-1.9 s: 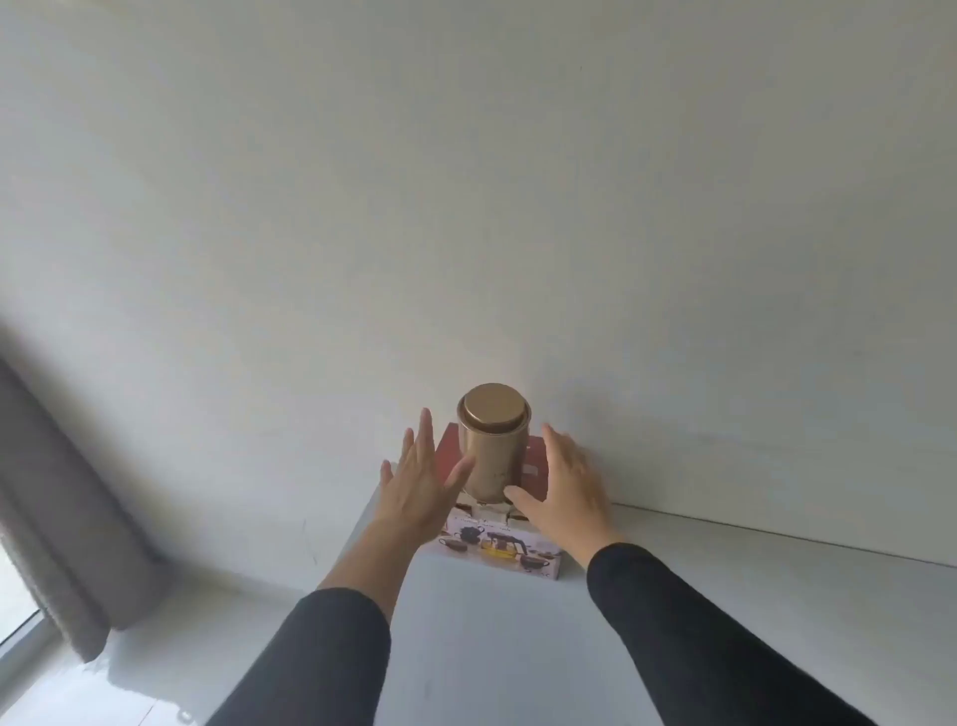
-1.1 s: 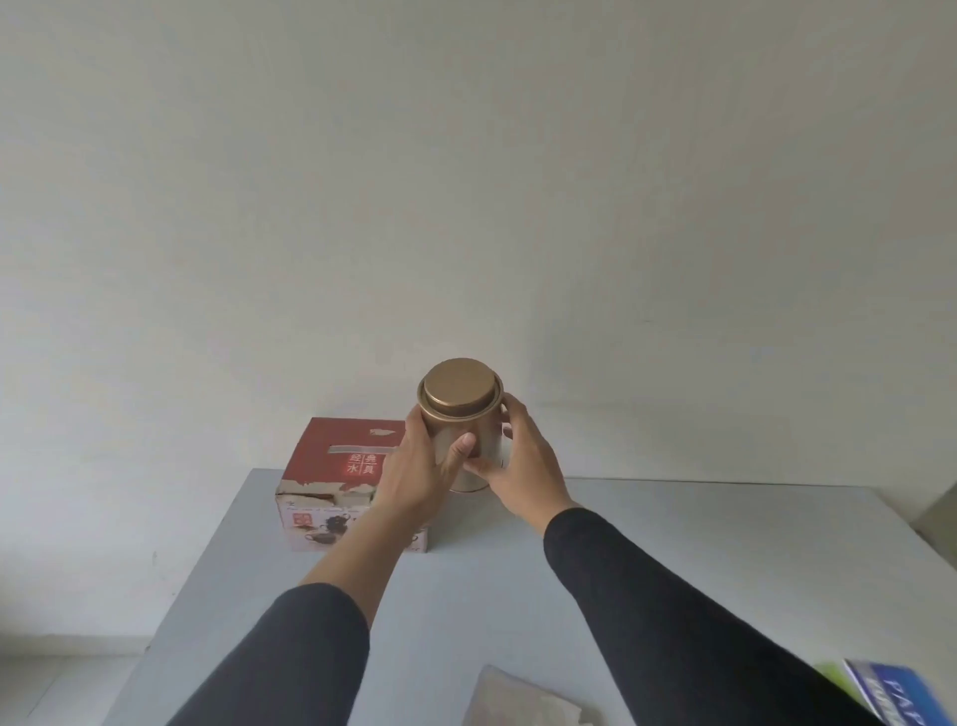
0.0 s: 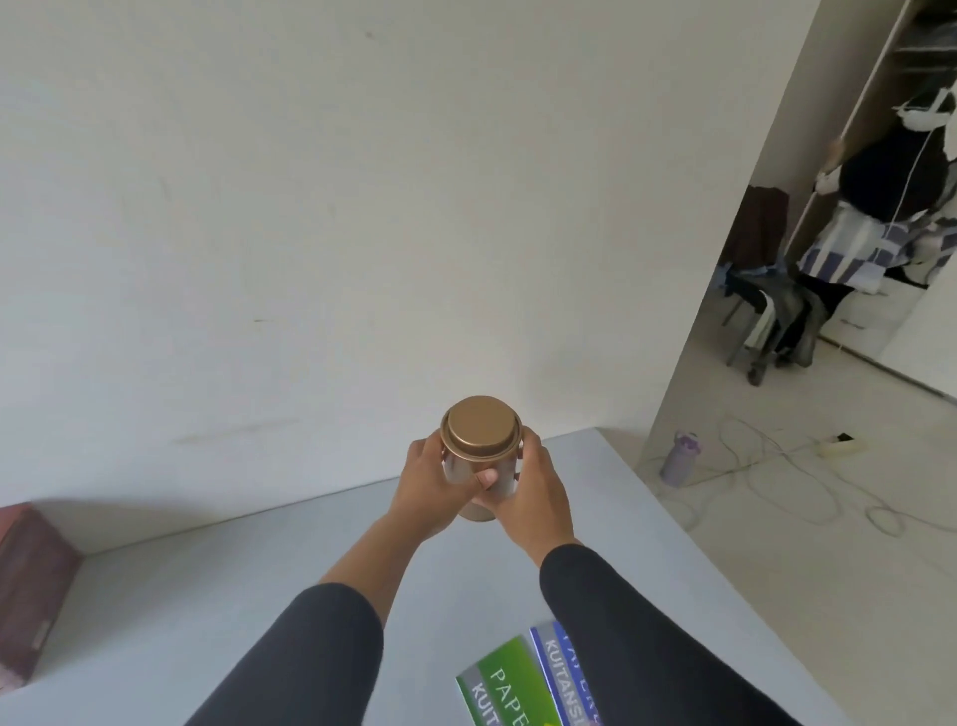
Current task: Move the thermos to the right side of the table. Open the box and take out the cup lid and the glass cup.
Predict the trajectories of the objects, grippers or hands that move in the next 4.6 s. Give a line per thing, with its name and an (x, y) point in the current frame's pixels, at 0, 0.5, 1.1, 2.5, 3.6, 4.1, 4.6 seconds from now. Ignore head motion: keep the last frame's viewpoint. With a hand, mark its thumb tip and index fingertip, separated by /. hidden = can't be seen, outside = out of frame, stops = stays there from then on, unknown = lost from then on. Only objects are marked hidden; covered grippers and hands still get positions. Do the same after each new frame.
red cardboard tea set box: (30, 591) (30, 591) (30, 591) (30, 591) (5, 599) outside outside
left hand: (495, 470)/(459, 424) (483, 457)/(453, 426) (469, 469)/(433, 435) outside outside outside outside
right hand: (469, 481)/(507, 430) (473, 457)/(492, 427) (464, 469)/(492, 427) outside outside outside outside

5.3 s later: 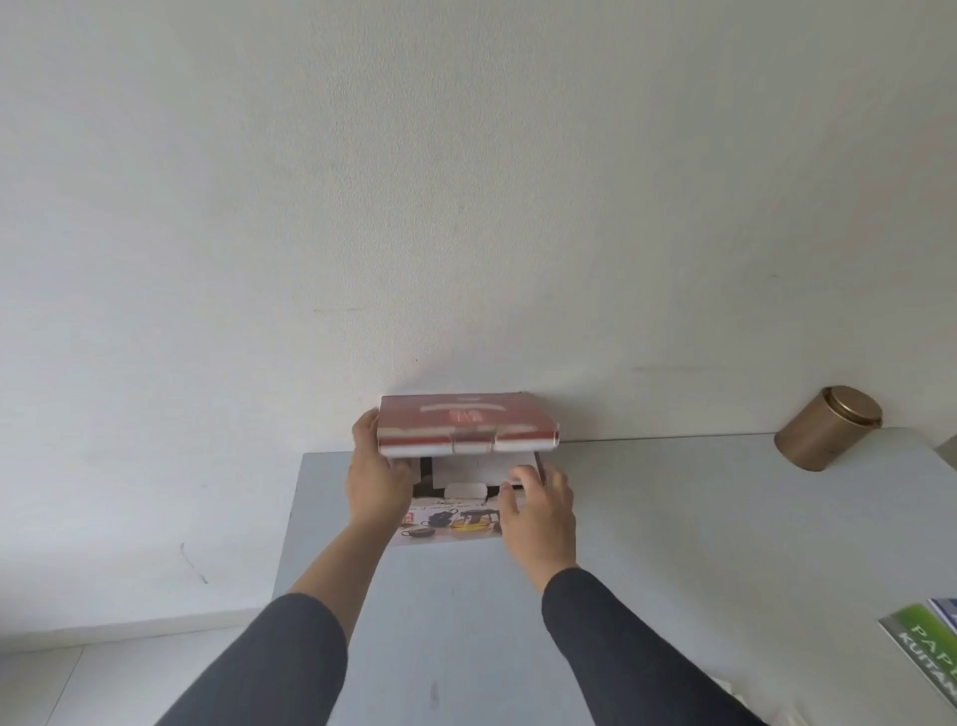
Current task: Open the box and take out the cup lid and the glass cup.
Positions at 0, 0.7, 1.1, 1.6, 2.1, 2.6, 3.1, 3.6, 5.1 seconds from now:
red cardboard tea set box: (461, 472) (467, 517) (472, 549) (464, 544) (457, 545) (470, 546) (452, 543) stops
round bamboo cup lid: hidden hidden hidden hidden (435, 623) (435, 623) hidden hidden (483, 600)
left hand: (396, 453)/(374, 410) (424, 555)/(390, 506) (449, 616)/(387, 533) (435, 607)/(391, 548) (371, 600)/(364, 591) (384, 568)/(395, 541) (498, 635)/(480, 602) (504, 592)/(480, 596) (450, 604)/(456, 580)
right hand: (505, 485)/(507, 476) (521, 537)/(534, 507) (552, 524)/(553, 452) (498, 505)/(511, 438) (427, 566)/(442, 554) (602, 516)/(620, 470) (501, 565)/(512, 482) (493, 583)/(493, 488) (494, 581)/(492, 486)

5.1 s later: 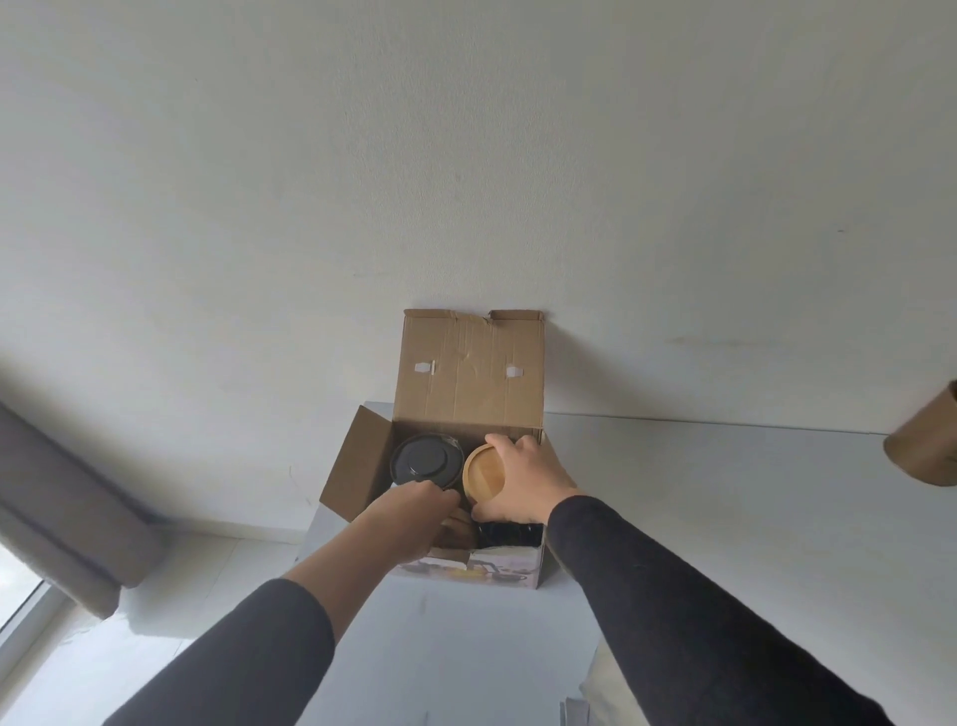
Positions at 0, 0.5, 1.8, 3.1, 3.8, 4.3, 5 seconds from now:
round bamboo cup lid: (490, 473) (556, 418) (799, 458) (792, 448) (800, 455) stops
round bamboo cup lid: (456, 527) (479, 456) (713, 454) (724, 445) stops
glass cup with black handle: (508, 533) (508, 533) (508, 533) (508, 533) (508, 533) (497, 508) (496, 488)
left hand: (430, 526)/(443, 510) (465, 414)/(471, 402) (691, 435)/(672, 417) (738, 462)/(676, 399) (486, 455)/(461, 406) (447, 526)/(410, 449) (443, 566)/(403, 463)
right hand: (466, 513)/(487, 435) (522, 450)/(570, 370) (782, 477)/(797, 429) (765, 451)/(788, 407) (554, 463)/(568, 413) (476, 525)/(518, 475) (459, 502)/(517, 458)

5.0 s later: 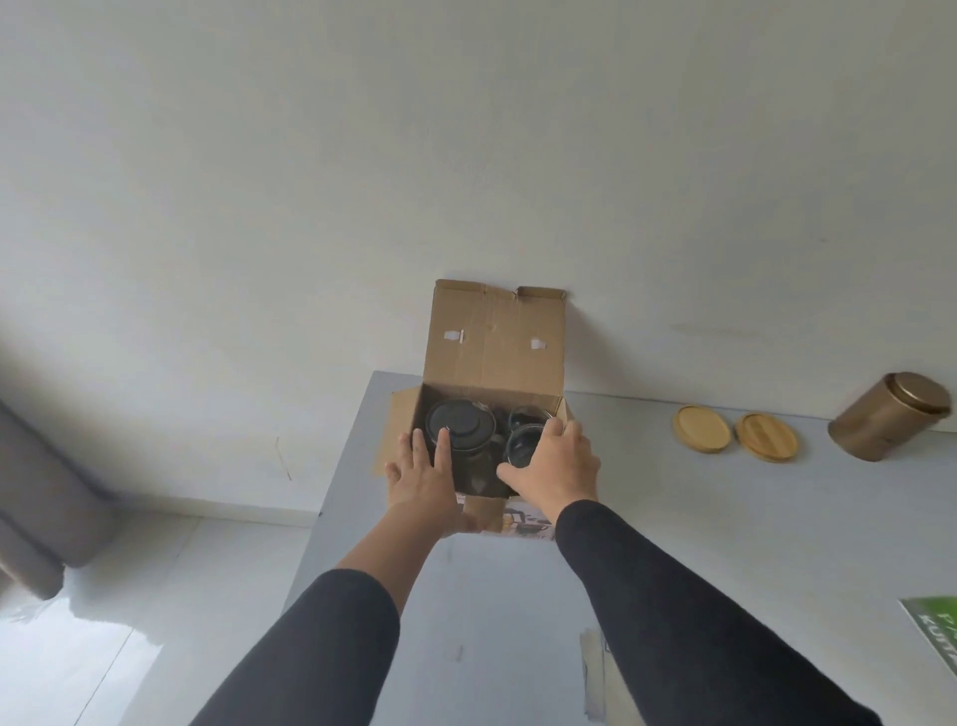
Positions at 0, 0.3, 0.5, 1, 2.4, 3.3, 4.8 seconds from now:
glass cup with black handle: (528, 448) (589, 425) (660, 430) (822, 472) (802, 484) stops
glass cup with black handle: (526, 421) (526, 421) (526, 421) (526, 421) (526, 421) (526, 421) (739, 455)
left hand: (481, 515)/(440, 423) (529, 463)/(482, 392) (594, 451)/(556, 380) (716, 515)/(671, 451) (719, 481)/(687, 434) (504, 441)/(485, 388) (681, 475)/(658, 443)
right hand: (499, 457)/(549, 421) (553, 435)/(607, 389) (623, 437)/(687, 395) (788, 474)/(840, 455) (798, 425)/(824, 403) (521, 445)/(540, 402) (724, 472)/(745, 424)

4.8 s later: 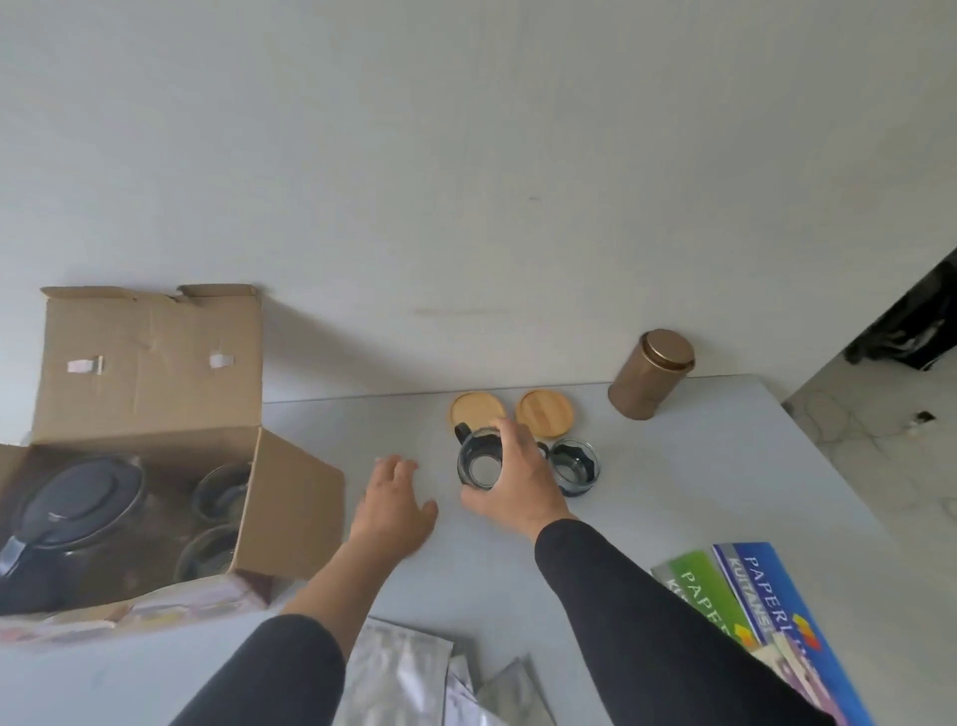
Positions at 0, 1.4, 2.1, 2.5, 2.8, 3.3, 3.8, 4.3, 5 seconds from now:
glass cup with black handle: (484, 460) (501, 468) stops
glass cup with black handle: (206, 555) (206, 555) (206, 555) (206, 555) (199, 558) (197, 559) (172, 475) (447, 489) (603, 523)
left hand: (429, 493)/(412, 455) (444, 541)/(429, 479) (150, 468)/(163, 423) (94, 495)/(110, 447) (99, 497)/(111, 447) (98, 498)/(110, 449) (123, 478)/(132, 445) (357, 463)/(368, 433) (506, 575)/(495, 514)
right hand: (462, 486)/(489, 422) (483, 468)/(500, 411) (236, 425)/(248, 420) (147, 540)/(182, 487) (196, 547)/(223, 489) (177, 566)/(222, 488) (139, 520)/(195, 432) (409, 515)/(465, 458) (574, 546)/(615, 505)

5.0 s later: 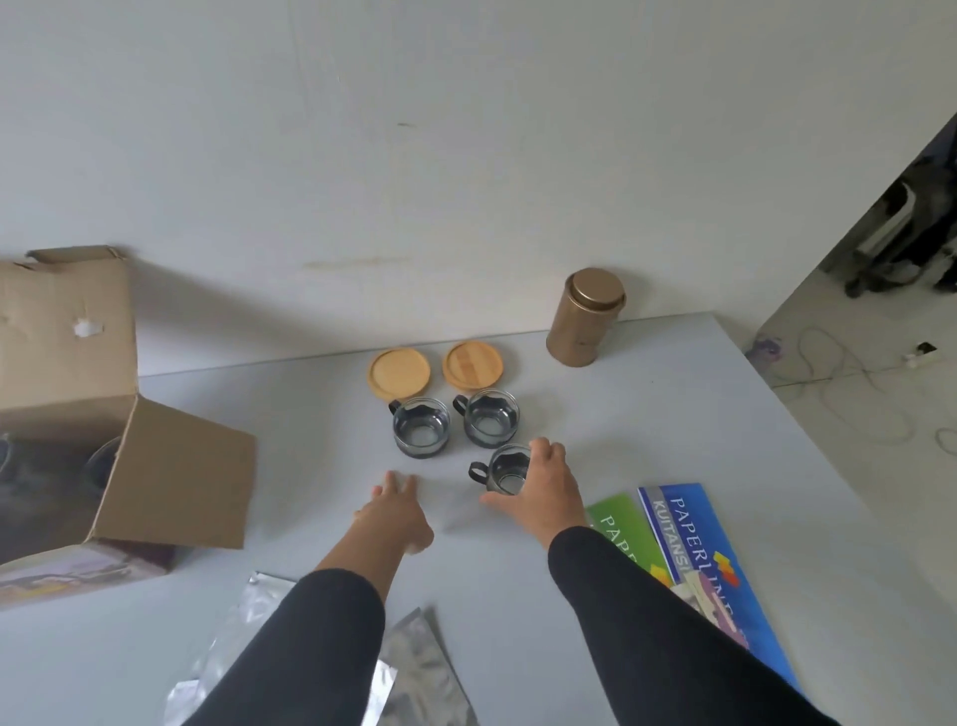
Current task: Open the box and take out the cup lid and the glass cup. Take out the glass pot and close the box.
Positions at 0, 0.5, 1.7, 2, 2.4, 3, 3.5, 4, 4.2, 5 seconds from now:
glass cup with black handle: (105, 464) (105, 464) hidden hidden (94, 474) (35, 401) (368, 471) (420, 487) (423, 486) (417, 510)
left hand: (412, 528)/(410, 469) (409, 528)/(411, 466) outside outside outside outside/(9, 379) (323, 497)/(326, 449) (341, 537)/(361, 487) (342, 540)/(360, 484) (336, 531)/(339, 483)
right hand: (478, 496)/(527, 452) (482, 499)/(523, 438) outside/(5, 422) (88, 480)/(111, 432) (89, 475)/(115, 417) (20, 433)/(90, 357) (338, 495)/(389, 430) (396, 517)/(429, 454) (401, 515)/(434, 454) (367, 457)/(393, 421)

